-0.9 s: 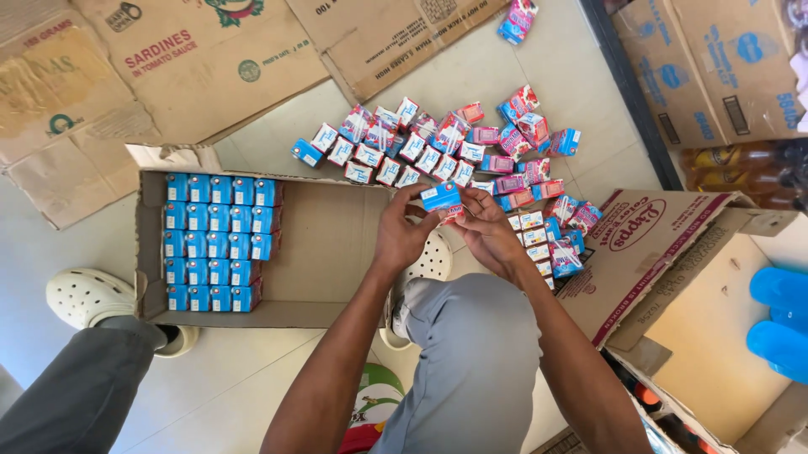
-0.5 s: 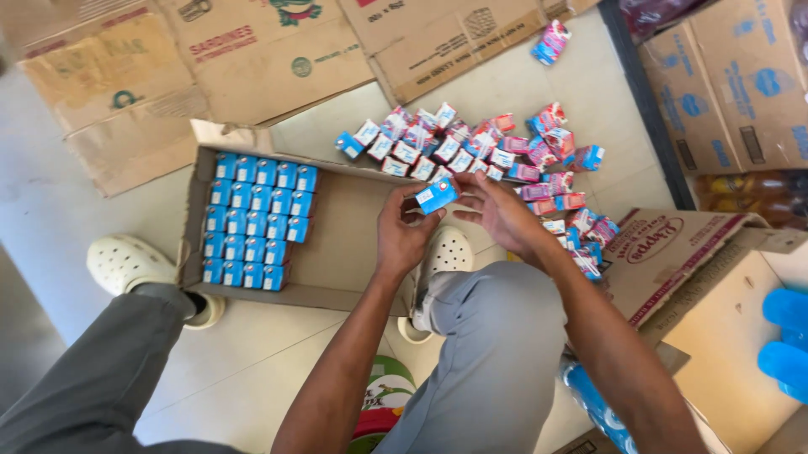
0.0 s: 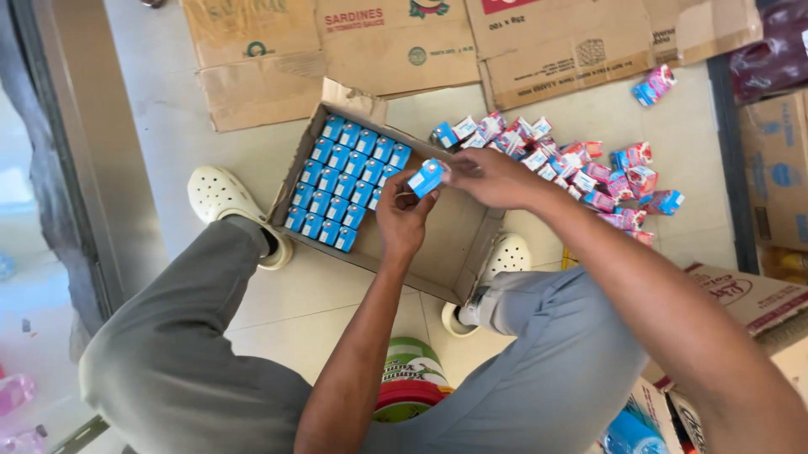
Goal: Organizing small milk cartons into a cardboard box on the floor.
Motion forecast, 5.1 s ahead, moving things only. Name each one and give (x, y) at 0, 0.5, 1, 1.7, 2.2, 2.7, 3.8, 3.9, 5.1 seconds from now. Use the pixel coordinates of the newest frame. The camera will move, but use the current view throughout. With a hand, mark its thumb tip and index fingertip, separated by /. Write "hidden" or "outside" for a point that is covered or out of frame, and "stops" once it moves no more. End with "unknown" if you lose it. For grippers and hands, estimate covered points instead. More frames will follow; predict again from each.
blue-topped small milk carton: (427, 178) (382, 206) (368, 207) (368, 206) (367, 208) (368, 207) (372, 213) stops
left hand: (437, 192)/(418, 171) (393, 211)/(377, 203) (377, 218)/(363, 210) (369, 218)/(358, 214) (362, 222)/(360, 217) (361, 221)/(357, 217) (368, 221)/(355, 217) (368, 221)/(354, 218) (459, 213)/(456, 206)
right hand: (445, 177)/(452, 163) (395, 202)/(400, 203) (382, 209)/(380, 205) (384, 205)/(378, 203) (382, 206)/(381, 201) (381, 207)/(386, 197) (381, 202)/(383, 202) (384, 201)/(388, 200) (604, 186)/(598, 179)

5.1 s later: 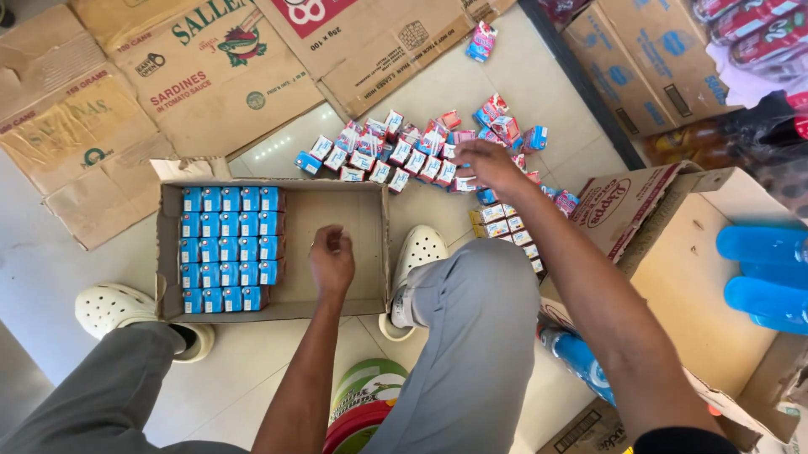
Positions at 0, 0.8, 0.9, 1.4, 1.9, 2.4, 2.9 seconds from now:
pink and blue milk carton with white top: (399, 180) (400, 174) (400, 174) (402, 183) (424, 185) (435, 195) (437, 138)
left hand: (345, 234)/(340, 228) (416, 208)/(408, 179) (419, 209)/(409, 184) (413, 215)/(403, 202) (426, 227)/(426, 197) (436, 235)/(444, 215) (366, 203)/(353, 189)
right hand: (459, 157)/(456, 151) (437, 193)/(423, 200) (436, 192)/(421, 197) (428, 202)/(414, 200) (434, 191)/(416, 195) (441, 193)/(434, 192) (445, 139)/(434, 130)

